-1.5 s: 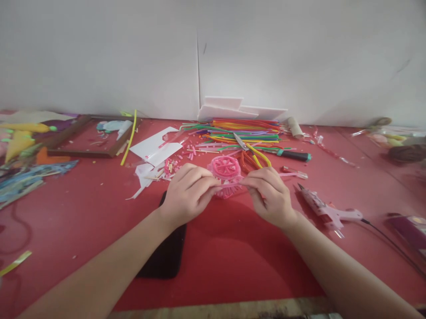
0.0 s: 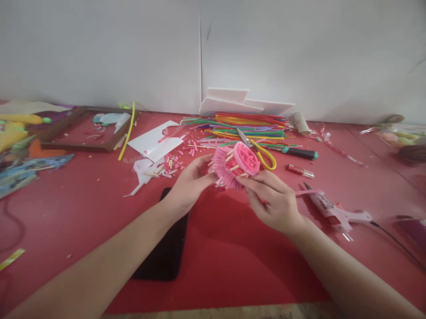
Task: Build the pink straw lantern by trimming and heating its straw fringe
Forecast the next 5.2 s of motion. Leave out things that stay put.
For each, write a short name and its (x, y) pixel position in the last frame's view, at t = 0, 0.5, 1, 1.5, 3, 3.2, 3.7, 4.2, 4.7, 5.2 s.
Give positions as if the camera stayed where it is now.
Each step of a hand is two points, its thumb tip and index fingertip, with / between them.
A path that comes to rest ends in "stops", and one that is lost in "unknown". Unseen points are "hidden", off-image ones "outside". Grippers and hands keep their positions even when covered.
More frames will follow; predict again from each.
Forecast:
pink straw lantern: (232, 165) (233, 164) (229, 166) (226, 169) (229, 174) (231, 176) (231, 183) (230, 190) (233, 209) (234, 220)
long pink straw strip: (298, 192) (292, 193) (289, 195) (289, 196) (252, 184) (252, 185) (251, 187) (251, 191) (257, 204) (257, 217)
left hand: (223, 176)/(218, 157) (227, 178)/(216, 166) (224, 175)/(213, 170) (220, 174)/(209, 166) (219, 176)/(215, 177) (220, 178)/(216, 183) (219, 175)/(219, 182) (217, 174)/(221, 184) (226, 187)/(227, 196) (232, 194)/(228, 206)
right hand: (250, 188)/(233, 180) (249, 191)/(229, 179) (246, 191)/(225, 184) (245, 193)/(227, 191) (268, 180)/(254, 188) (268, 181)/(253, 190) (267, 185)/(250, 194) (274, 186)/(250, 197) (271, 192)/(255, 204) (267, 196)/(255, 211)

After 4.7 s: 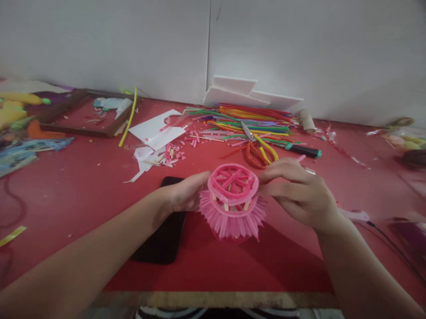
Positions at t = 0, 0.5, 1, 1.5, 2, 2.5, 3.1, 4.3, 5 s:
pink straw lantern: (232, 200) (233, 211) (231, 211) (236, 224) (242, 199) (240, 183) (235, 171) hidden (233, 164)
long pink straw strip: (256, 197) (256, 209) (254, 200) (259, 197) (262, 174) (253, 171) (240, 180) (223, 171) (234, 174)
left hand: (227, 178)/(227, 187) (233, 185)/(227, 197) (223, 180)/(224, 191) (233, 204)/(230, 212) (230, 191)/(242, 176) (231, 189)/(238, 162) (229, 181)/(233, 156) unknown
right hand: (271, 186)/(255, 196) (267, 189)/(254, 203) (269, 183)/(249, 194) (253, 198)/(252, 199) (271, 171)/(255, 164) (264, 171)/(259, 175) (248, 185)/(236, 180) (238, 199)/(218, 173) (252, 188)/(234, 181)

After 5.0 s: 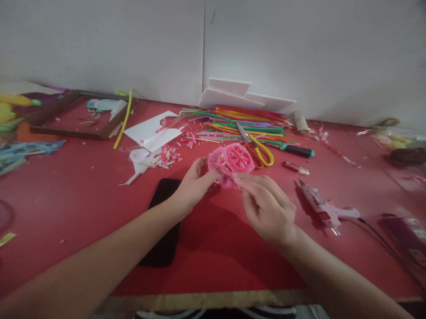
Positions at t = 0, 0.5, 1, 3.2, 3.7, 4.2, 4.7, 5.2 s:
pink straw lantern: (230, 165) (232, 169) (201, 143) (221, 154) (225, 158) stops
long pink straw strip: (230, 175) (266, 178) (304, 204) (250, 184) stops
pink hot glue gun: (326, 208) (326, 208) (326, 208) (290, 200) (282, 203) (280, 201) (282, 199) (287, 197)
left hand: (224, 170)/(217, 163) (228, 172)/(220, 160) (201, 148)/(195, 149) (230, 180)/(215, 158) (234, 187)/(217, 157) (230, 183)/(214, 153) stops
right hand: (248, 189)/(230, 182) (296, 153)/(296, 143) (324, 140)/(324, 140) (274, 203)/(273, 192) (272, 206)/(270, 197) (273, 205)/(272, 199) (277, 202)/(274, 199) (281, 198)/(278, 198)

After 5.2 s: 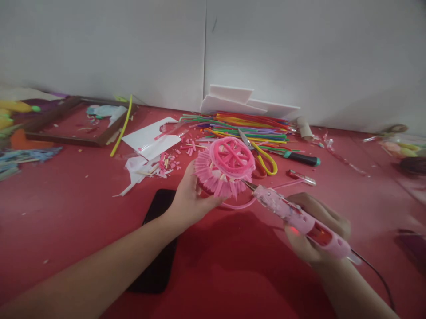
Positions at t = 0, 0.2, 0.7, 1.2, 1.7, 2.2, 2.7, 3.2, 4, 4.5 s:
pink straw lantern: (225, 167) (225, 167) (227, 167) (231, 172) (198, 152) (193, 150) (202, 153) (210, 155) (214, 161) (225, 171)
long pink straw strip: (253, 201) (253, 201) (253, 201) (253, 201) (253, 201) (272, 221) (276, 241) (249, 209) (258, 206) (250, 185)
pink hot glue gun: (298, 219) (299, 217) (301, 216) (311, 208) (322, 224) (325, 216) (345, 193) (315, 190) (350, 228) (350, 228)
left hand: (232, 196)/(215, 166) (230, 196)/(215, 168) (233, 201)/(216, 174) (235, 203)/(223, 169) (215, 166)/(204, 166) (211, 164)/(199, 167) (211, 166)/(203, 171) (208, 170)/(213, 168) (224, 181)/(206, 175) (231, 195)/(218, 169)
right hand: (288, 214)/(286, 215) (289, 213)/(286, 215) (290, 213)/(288, 215) (293, 207)/(291, 201) (342, 222)/(319, 212) (344, 215)/(326, 209) (325, 201)/(324, 204) (299, 204)/(300, 193) (250, 241)/(245, 249) (260, 193)/(248, 198)

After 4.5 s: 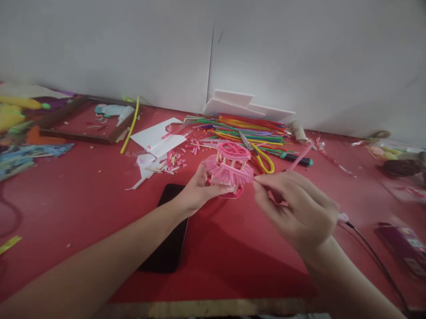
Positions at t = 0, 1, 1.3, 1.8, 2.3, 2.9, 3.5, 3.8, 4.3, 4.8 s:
pink straw lantern: (229, 167) (231, 171) (229, 171) (227, 170) (230, 173) (232, 176) (235, 182) stops
long pink straw strip: (253, 178) (242, 192) (240, 192) (251, 184) (252, 189) (251, 190) (257, 190) stops
left hand: (235, 189)/(222, 166) (226, 181)/(218, 160) (225, 183)/(217, 159) (220, 181)/(215, 155) (221, 183)/(221, 160) (222, 187)/(223, 165) (223, 193)/(228, 173) (224, 192)/(228, 182) (224, 191)/(229, 166) (225, 194)/(230, 163)
right hand: (261, 184)/(252, 187) (251, 192)/(242, 200) (248, 193)/(240, 199) (264, 188)/(251, 190) (268, 192)/(252, 197) (270, 190)/(253, 195) (270, 189)/(254, 195) (270, 190)/(252, 197) (252, 195)/(253, 197) (251, 194)/(256, 198)

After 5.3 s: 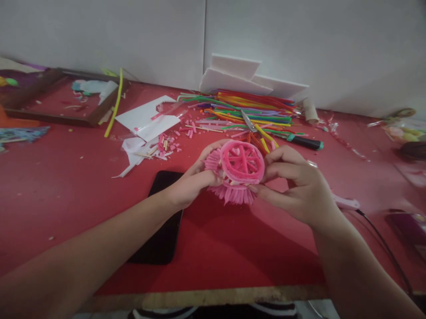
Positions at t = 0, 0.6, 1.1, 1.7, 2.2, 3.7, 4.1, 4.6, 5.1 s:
pink straw lantern: (236, 170) (229, 160) (227, 156) (229, 157) (230, 158) (229, 160) (229, 161) (226, 158) (226, 158)
long pink straw strip: (260, 181) (254, 160) (246, 128) (243, 125) (242, 126) (240, 128) (239, 128) (241, 128) (252, 140)
left hand: (223, 181)/(230, 146) (222, 173)/(220, 134) (220, 170)/(215, 135) (223, 174)/(214, 135) (232, 182)/(220, 135) (229, 180)/(219, 139) (230, 183)/(219, 139) (227, 174)/(217, 136) (224, 172)/(219, 148)
right hand: (251, 183)/(257, 186) (249, 171)/(248, 174) (244, 169)/(242, 168) (241, 171)/(247, 173) (241, 171)/(249, 173) (239, 173)/(247, 171) (240, 174)/(248, 171) (243, 171)/(245, 170) (247, 171)/(243, 171)

